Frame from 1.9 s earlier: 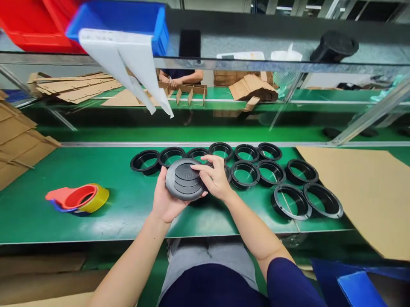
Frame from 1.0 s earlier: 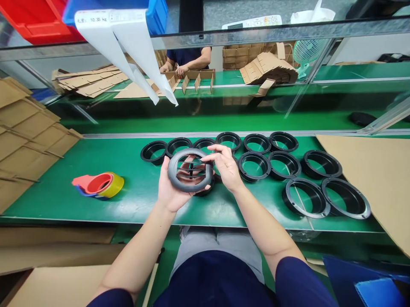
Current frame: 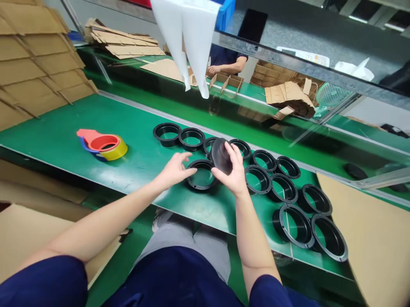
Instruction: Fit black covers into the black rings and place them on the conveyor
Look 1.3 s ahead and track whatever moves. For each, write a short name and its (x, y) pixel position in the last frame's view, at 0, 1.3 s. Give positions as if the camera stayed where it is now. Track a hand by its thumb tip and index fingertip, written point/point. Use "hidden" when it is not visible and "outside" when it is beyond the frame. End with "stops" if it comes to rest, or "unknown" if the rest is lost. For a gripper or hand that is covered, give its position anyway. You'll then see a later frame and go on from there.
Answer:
black round vent cover: (221, 157) (187, 175)
black plastic ring: (201, 176) (184, 186)
left hand: (197, 169)/(193, 158) (193, 192)/(194, 164)
right hand: (207, 173)/(221, 145) (210, 164)/(204, 153)

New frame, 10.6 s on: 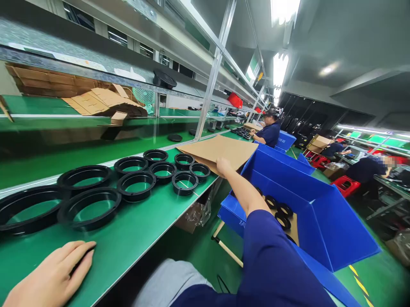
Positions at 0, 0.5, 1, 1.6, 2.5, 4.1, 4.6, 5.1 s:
black round vent cover: hidden hidden hidden hidden hidden (145, 131) (29, 193) outside
right hand: (214, 165)/(217, 163) (221, 161)/(226, 160) (224, 158)/(226, 154) (41, 238)/(16, 243) (13, 286)/outside (148, 124)/(150, 125) (76, 189)/(88, 189) (99, 252)/(95, 269)

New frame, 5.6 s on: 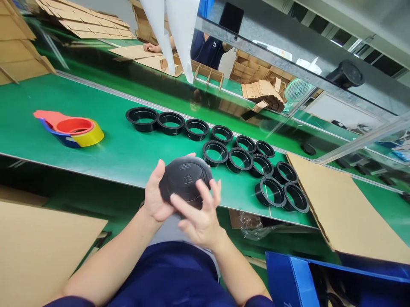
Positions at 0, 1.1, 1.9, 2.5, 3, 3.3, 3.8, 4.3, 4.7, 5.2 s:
black round vent cover: (186, 182) (195, 189) (206, 181) hidden hidden hidden (145, 113) (142, 114) (134, 130) (134, 133)
black plastic ring: (142, 119) (142, 119) (142, 119) hidden hidden hidden hidden (140, 124) (133, 141) (134, 143)
left hand: (160, 160)/(193, 157) (183, 164)/(205, 169) (191, 159)/(208, 168) unknown
right hand: (177, 220)/(177, 199) (204, 187)/(200, 178) (226, 184)/(212, 171) unknown

